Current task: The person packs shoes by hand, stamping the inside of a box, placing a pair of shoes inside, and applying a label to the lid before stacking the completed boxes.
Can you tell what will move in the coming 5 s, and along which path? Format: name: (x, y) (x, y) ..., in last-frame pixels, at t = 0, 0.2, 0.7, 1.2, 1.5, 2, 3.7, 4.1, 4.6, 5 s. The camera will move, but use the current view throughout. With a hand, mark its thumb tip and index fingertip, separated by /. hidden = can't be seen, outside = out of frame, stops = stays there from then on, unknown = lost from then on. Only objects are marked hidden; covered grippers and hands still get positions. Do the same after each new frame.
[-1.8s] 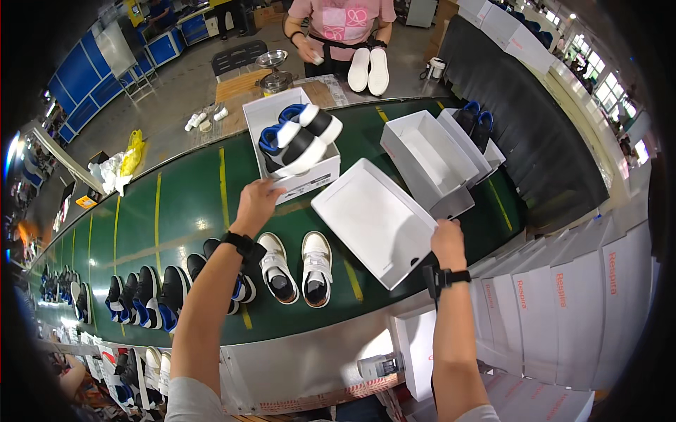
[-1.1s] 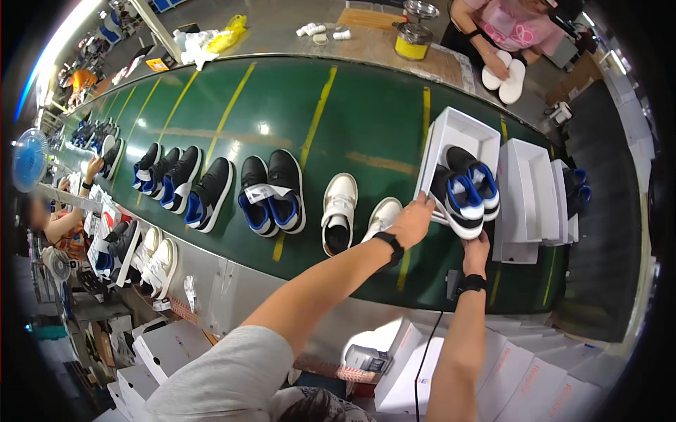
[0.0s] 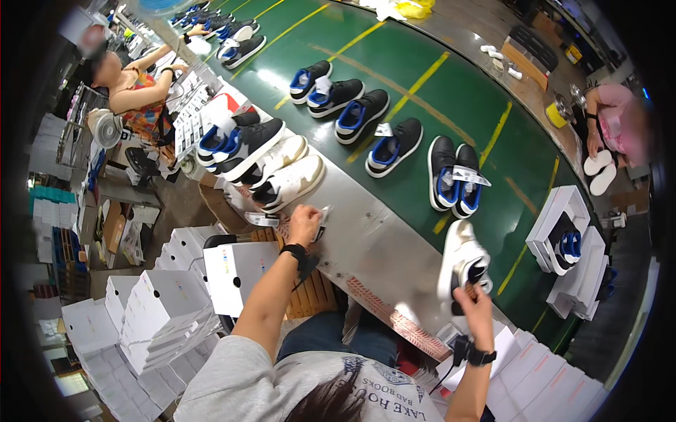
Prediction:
pair of white sneakers: (464, 266) (393, 276) (326, 210) stops
barcode label: (320, 219) (304, 209) (222, 208) (326, 212) (331, 210) (325, 221) (324, 229) stops
white shoe box base: hidden hidden hidden hidden hidden hidden (127, 283) (380, 323) (473, 311) (468, 318)
white shoe box lid: hidden hidden hidden hidden hidden hidden (108, 226) (401, 280) (501, 293) (490, 294)
barcode label: (470, 176) (470, 176) (470, 176) (470, 176) (470, 176) (470, 176) (470, 176) (470, 176) (470, 176) (523, 208)
left hand: (321, 215)/(317, 213) (306, 200)/(304, 200) (235, 210)/(222, 205) (334, 224)/(323, 204) (329, 227)/(323, 204) (316, 214)/(316, 185) (101, 290)/(81, 274) (350, 315)/(340, 282) (485, 206)/(481, 201) (509, 196)/(507, 191)
right hand: (456, 290)/(462, 293) (398, 294)/(404, 293) (294, 234)/(307, 229) (358, 265)/(360, 259) (358, 276)/(360, 271) (376, 290)/(379, 284) (348, 296)/(349, 291) (420, 342)/(447, 306) (497, 339)/(522, 323) (488, 331)/(511, 308)

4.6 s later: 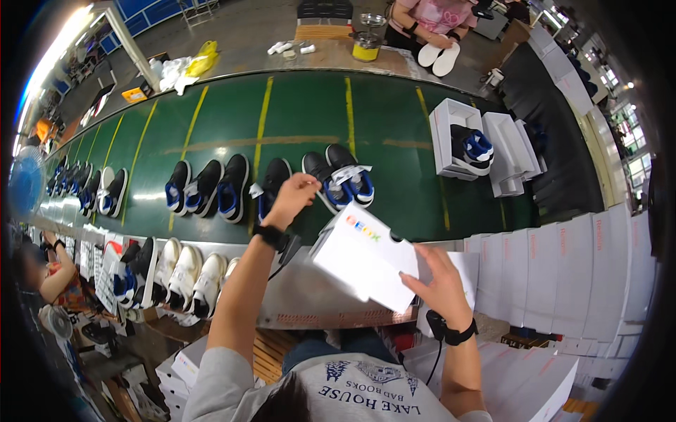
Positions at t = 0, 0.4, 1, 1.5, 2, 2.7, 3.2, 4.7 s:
white shoe box base: (354, 276) (351, 283) (324, 287) (317, 292) (315, 290) (301, 296) (305, 304) (290, 151)
white shoe box lid: (368, 243) (353, 254) (327, 244) (318, 248) (316, 247) (301, 253) (306, 236) (319, 280)
barcode label: (350, 173) (346, 158) (334, 273) (323, 287) (320, 285) (310, 288) (317, 304) (307, 152)
left hand: (315, 184)/(312, 183) (329, 159)/(326, 156) (294, 267)/(298, 257) (288, 286)/(298, 276) (282, 286)/(291, 275) (285, 310)/(272, 275) (291, 284)/(267, 239) (287, 305)/(283, 283)
right hand: (404, 278)/(416, 248) (383, 281)/(387, 247) (354, 281)/(368, 277) (350, 296)/(364, 288) (345, 294)/(357, 285) (333, 273)/(339, 247) (334, 265)/(339, 231) (385, 305)/(384, 279)

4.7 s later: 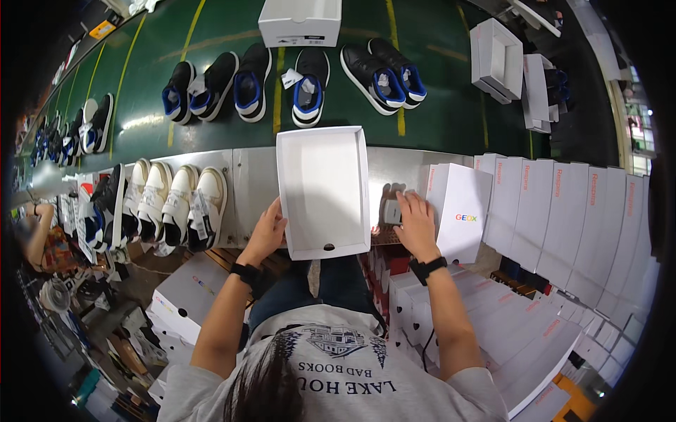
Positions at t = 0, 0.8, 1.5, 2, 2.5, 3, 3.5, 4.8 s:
white shoe box base: (300, 19) (300, 19) (300, 19) (300, 19) (300, 19) (300, 19) (300, 19) outside
white shoe box lid: (323, 192) (326, 185) (331, 183) (332, 181) (337, 183) (262, 172) (221, 11) (290, 15)
small self-inking stamp: (393, 209) (332, 229) (321, 228) (305, 238) (399, 197) (382, 202) stops
pair of black and blue sneakers: (382, 76) (382, 76) (382, 76) (382, 76) (382, 76) (409, 72) outside outside
left hand: (286, 222)/(280, 196) (295, 242)/(292, 223) (304, 241)/(301, 223) (301, 240)/(302, 224) (308, 243)/(304, 225) (196, 254)/(202, 225) (180, 51)/(185, 49) (261, 28)/(266, 29)
right hand: (399, 226)/(401, 195) (345, 220)/(349, 211) (336, 233)/(331, 215) (313, 246)/(309, 233) (405, 194)/(420, 186) (415, 125)/(422, 104) (416, 24)/(433, 27) (367, 3)/outside

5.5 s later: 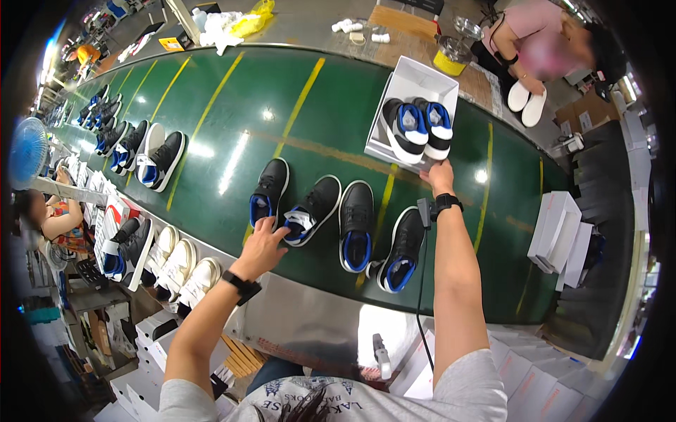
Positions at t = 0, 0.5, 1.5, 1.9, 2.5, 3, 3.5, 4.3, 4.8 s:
white shoe box base: (414, 111) (421, 136) stops
white shoe box lid: (393, 151) (401, 172) stops
pair of black and blue sneakers: (416, 129) (428, 145) stops
pair of black and blue sneakers: (379, 237) (383, 238) (376, 233) (251, 191) stops
pair of black and blue sneakers: (293, 204) (268, 187) (210, 178) stops
barcode label: (375, 268) (375, 268) (390, 234) (216, 221) (148, 403) outside (100, 399) outside (191, 415)
white shoe box base: hidden hidden hidden hidden hidden (140, 408) (131, 390) outside (264, 407)
white shoe box lid: hidden hidden hidden hidden hidden (133, 412) (111, 390) (233, 384) (286, 349)
barcode label: (299, 219) (268, 193) (201, 181) stops
left hand: (285, 250)/(288, 232) (263, 227)/(258, 215) (347, 264)/(346, 253) (202, 238)/(196, 217) (176, 366)/(173, 363) (144, 393)/(140, 386) (126, 390)/(105, 387) (203, 394)/(165, 342) (260, 375)/(221, 346)
right hand: (438, 161)/(435, 158) (385, 284)/(393, 261) (384, 258)/(406, 224) (250, 231)/(257, 194) (183, 364)/(175, 348) (151, 387)/(146, 388) (138, 369)/(135, 359) outside/(339, 410) (306, 381)/(294, 324)

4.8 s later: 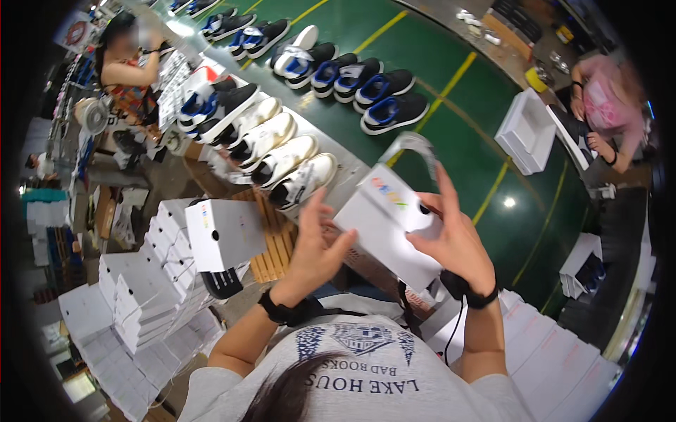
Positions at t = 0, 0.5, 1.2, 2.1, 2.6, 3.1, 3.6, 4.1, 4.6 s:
pair of black and blue sneakers: (389, 102) (389, 102) (389, 102) (389, 102) (389, 102) (389, 102) (389, 102) (389, 102) (424, 123)
barcode label: (412, 150) (410, 169) (406, 227) (391, 241) (393, 239) (379, 234) (381, 245) (427, 260) hidden
white shoe box base: (380, 243) (399, 228) (394, 235) (389, 236) (388, 233) (370, 228) (377, 238) (441, 223) (502, 140)
white shoe box lid: (397, 206) (412, 195) (409, 201) (402, 202) (402, 200) (388, 197) (391, 203) (586, 223) (474, 242)
left hand: (352, 233)/(326, 190) (396, 200)/(378, 145) (372, 209)/(376, 201) (356, 228)/(366, 219) (355, 226)/(364, 216) (375, 261)/(403, 246) (378, 195)/(360, 139) (422, 232)/(423, 208) (395, 141)/(402, 132)
right hand: (411, 238)/(438, 165) (428, 233)/(441, 192) (421, 250)/(437, 245) (417, 261)/(429, 262) (420, 257)/(433, 249) (439, 219)/(440, 199) (403, 231)/(428, 207) (568, 328)/(575, 328) (419, 299)/(423, 290)

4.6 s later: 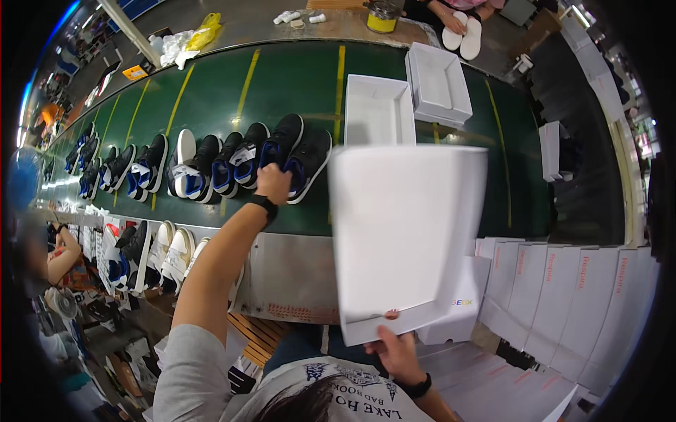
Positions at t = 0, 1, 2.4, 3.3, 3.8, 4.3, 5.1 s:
small self-inking stamp: hidden (391, 288) (423, 279) (423, 279) (423, 279) (423, 279) hidden
pair of black and blue sneakers: (295, 156) (409, 138) (369, 186) (397, 120) stops
white shoe box base: (380, 112) (380, 112) (352, 164) (385, 110) stops
white shoe box lid: (404, 241) (328, 260) (327, 269) (380, 167) stops
barcode label: (244, 154) (244, 154) (244, 154) (309, 160) (367, 168) (291, 219) (348, 328)
white GEOX shoe box with lid: hidden hidden hidden hidden outside outside (355, 307)
left hand: (282, 191)/(284, 178) (399, 145)/(385, 124) (302, 237)/(294, 232) (266, 158)/(265, 148) (342, 167)/(345, 151) (239, 215)/(236, 208) (312, 304)/(311, 298)
right hand: (382, 328)/(385, 315) (389, 301)/(397, 288) (362, 294)/(364, 289) (386, 218)/(385, 205) unknown

